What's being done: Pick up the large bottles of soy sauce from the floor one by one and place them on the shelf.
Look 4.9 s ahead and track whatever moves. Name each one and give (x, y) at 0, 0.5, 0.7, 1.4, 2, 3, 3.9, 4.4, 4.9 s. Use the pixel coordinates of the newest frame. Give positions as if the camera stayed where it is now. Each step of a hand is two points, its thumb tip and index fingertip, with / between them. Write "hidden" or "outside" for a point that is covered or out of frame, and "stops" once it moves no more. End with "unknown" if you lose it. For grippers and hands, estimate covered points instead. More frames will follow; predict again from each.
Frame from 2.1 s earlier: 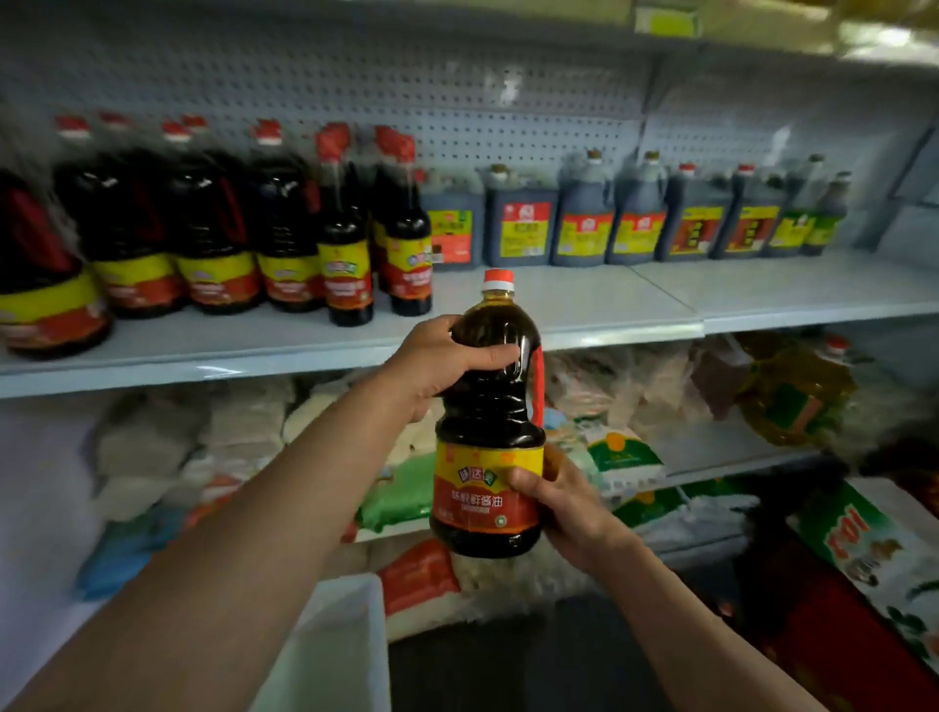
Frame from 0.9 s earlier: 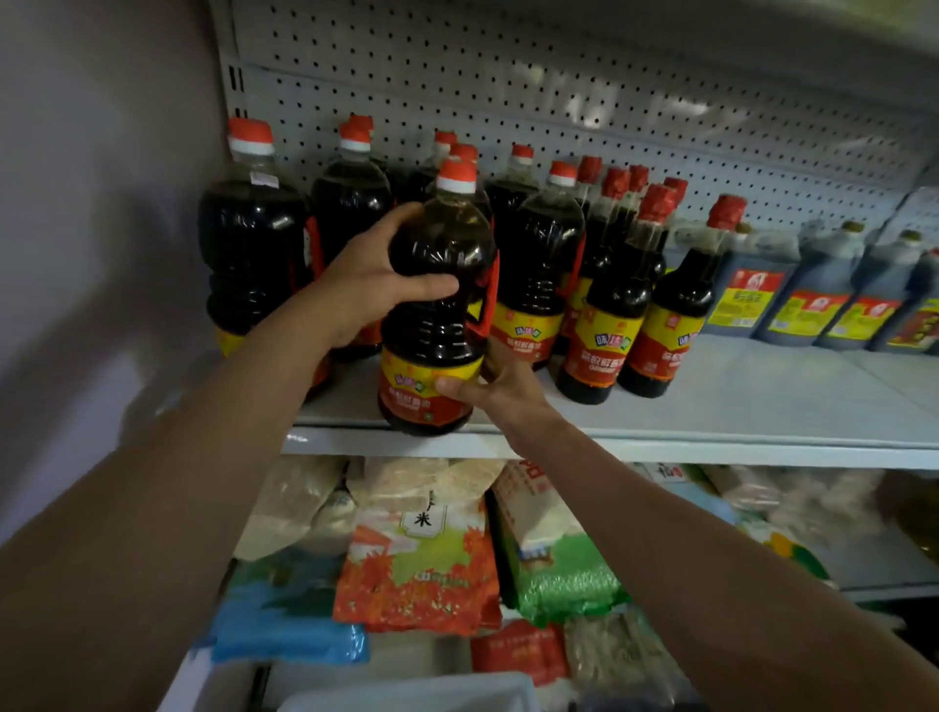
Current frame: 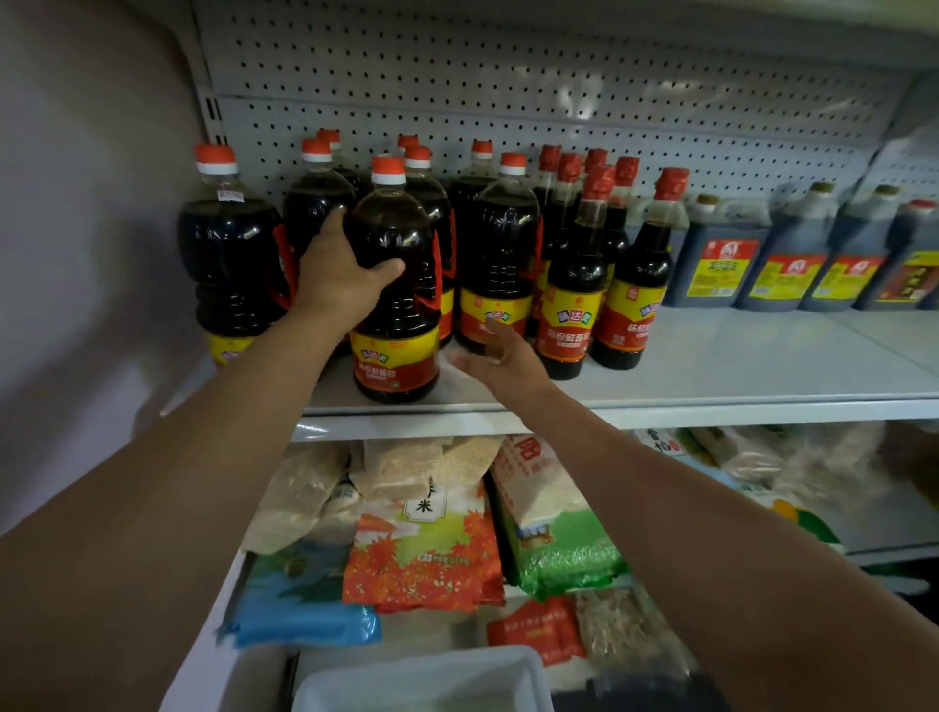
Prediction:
left hand: (402, 261)/(349, 208) (721, 350)/(678, 287) (900, 445)/(857, 383) outside outside outside/(873, 696) outside outside/(858, 710) outside/(865, 709)
right hand: (448, 355)/(479, 320) (792, 381)/(811, 340) outside outside outside outside outside outside outside

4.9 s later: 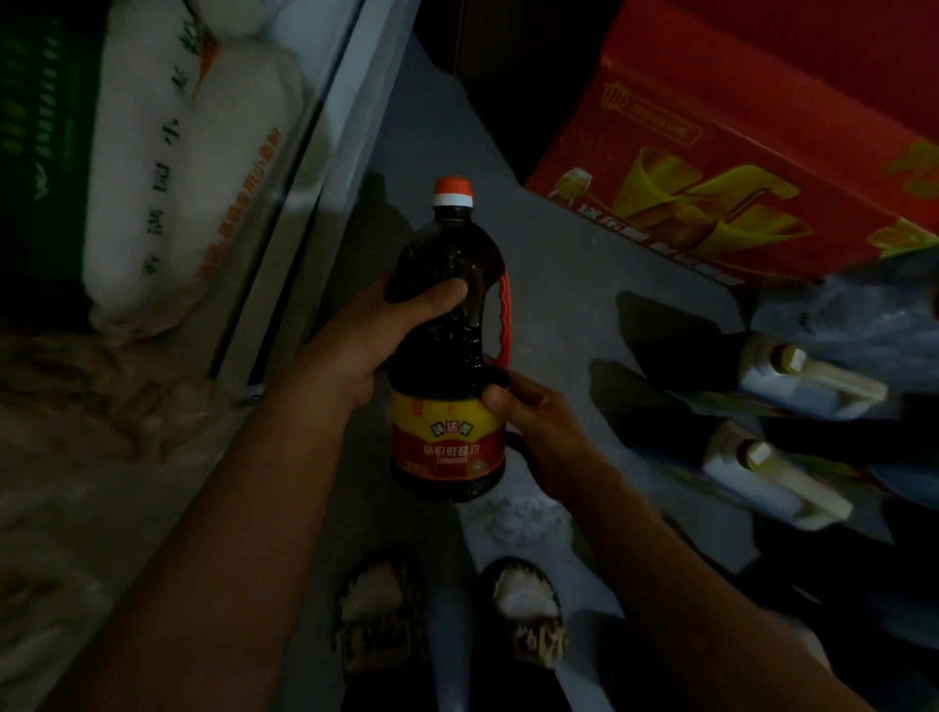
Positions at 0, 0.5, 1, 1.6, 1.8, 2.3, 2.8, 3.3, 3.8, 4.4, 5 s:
right hand: (482, 397)/(473, 369) outside/(559, 658) unknown

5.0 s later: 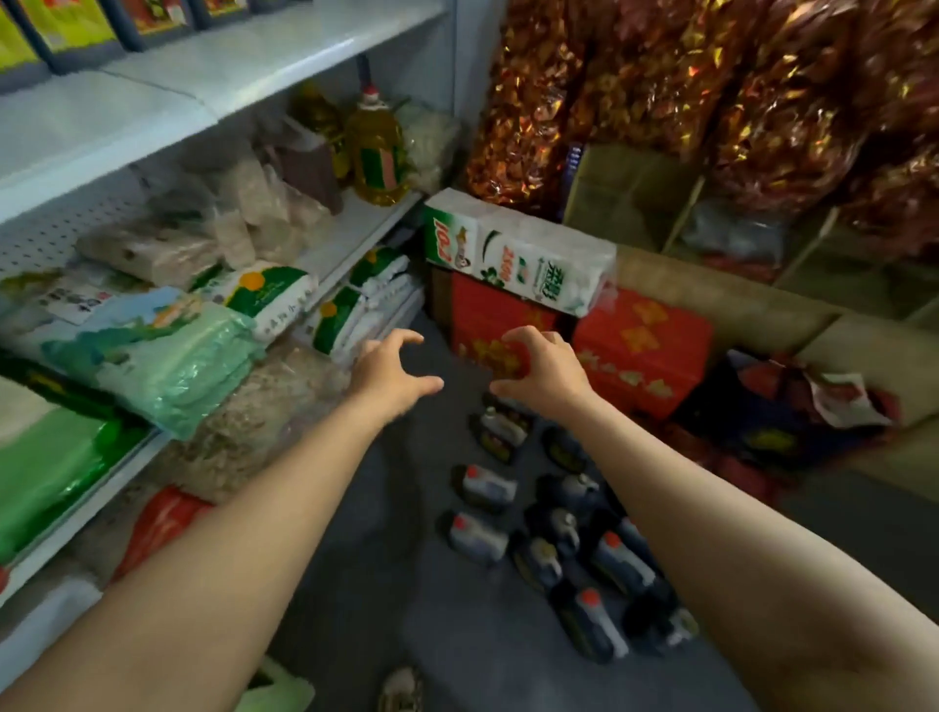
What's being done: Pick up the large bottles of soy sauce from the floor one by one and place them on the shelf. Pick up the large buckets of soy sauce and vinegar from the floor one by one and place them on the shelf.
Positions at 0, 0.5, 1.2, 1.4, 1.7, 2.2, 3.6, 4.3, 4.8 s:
rectangular soy sauce jug with red cap: (477, 537) (477, 537) (477, 537) (476, 539) (476, 541) (472, 551) (437, 549) (413, 470) (228, 239)
left hand: (441, 378)/(419, 340) (450, 467)/(440, 439) (462, 549)/(453, 519) (466, 556)/(461, 516) (461, 551)/(465, 522) (468, 543)/(464, 525) (427, 531)/(429, 534) (402, 451)/(391, 463) (216, 234)/(214, 243)
right hand: (489, 386)/(506, 338) (495, 489)/(518, 461) (484, 565)/(510, 536) (482, 563)/(508, 533) (484, 567)/(502, 539) (483, 565)/(489, 553) (459, 562)/(458, 557) (451, 482)/(448, 478) (305, 260)/(306, 267)

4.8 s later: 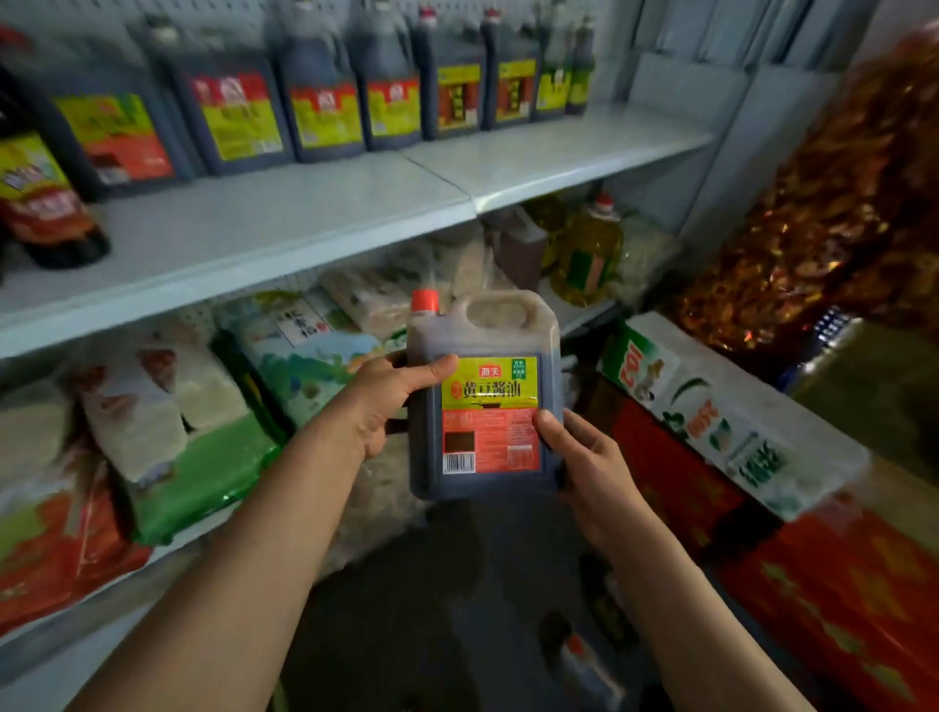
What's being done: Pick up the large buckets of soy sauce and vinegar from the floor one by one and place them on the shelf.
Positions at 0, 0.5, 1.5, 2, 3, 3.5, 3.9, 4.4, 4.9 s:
rectangular soy sauce jug with red cap: (486, 401) (326, 170) (150, 131) (140, 125) (182, 147) hidden hidden hidden hidden
left hand: (460, 364)/(452, 366) (294, 158)/(283, 154) (111, 133)/(57, 120) (98, 130)/(50, 127) (512, 306)/(496, 264) (716, 502)/(691, 448) (698, 619)/(685, 569) (597, 658)/(592, 624) (569, 677)/(575, 628)
right hand: (537, 420)/(526, 413) (379, 206)/(370, 190) (200, 179)/(199, 146) (189, 173)/(196, 147) (581, 320)/(615, 280) (796, 553)/(838, 511) (748, 662)/(782, 629) (620, 699)/(654, 677) (580, 696)/(632, 682)

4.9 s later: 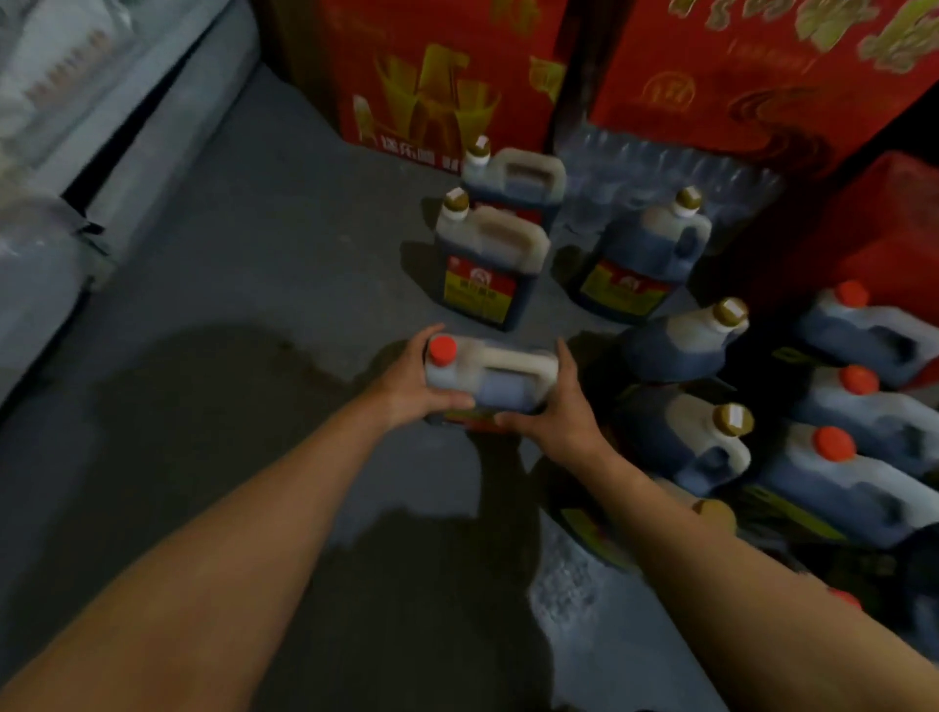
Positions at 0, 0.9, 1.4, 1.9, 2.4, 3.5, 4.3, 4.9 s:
rectangular soy sauce jug with red cap: (490, 382) (488, 386) (438, 413) (436, 409) (441, 414) hidden hidden hidden
left hand: (465, 408)/(436, 333) (459, 408)/(439, 332) (419, 377)/(411, 356) (411, 367)/(404, 357) (417, 380)/(412, 373) unknown
right hand: (497, 419)/(558, 340) (499, 426)/(516, 390) (462, 440)/(464, 420) (463, 423)/(465, 408) (470, 422)/(476, 416) unknown

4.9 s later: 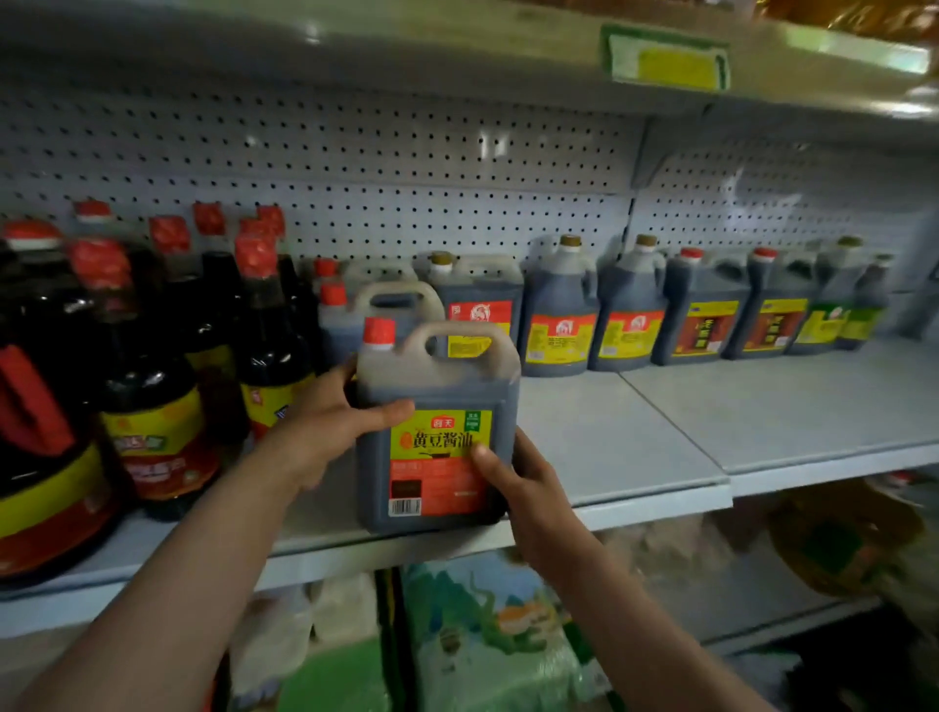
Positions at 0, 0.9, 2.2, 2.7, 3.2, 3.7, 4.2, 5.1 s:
rectangular soy sauce jug with red cap: (437, 433) (393, 420) hidden hidden hidden hidden hidden hidden
left hand: (424, 412)/(399, 367) (362, 416)/(354, 360) outside outside outside outside outside outside
right hand: (475, 452)/(477, 422) (448, 446)/(478, 411) outside outside outside outside outside outside

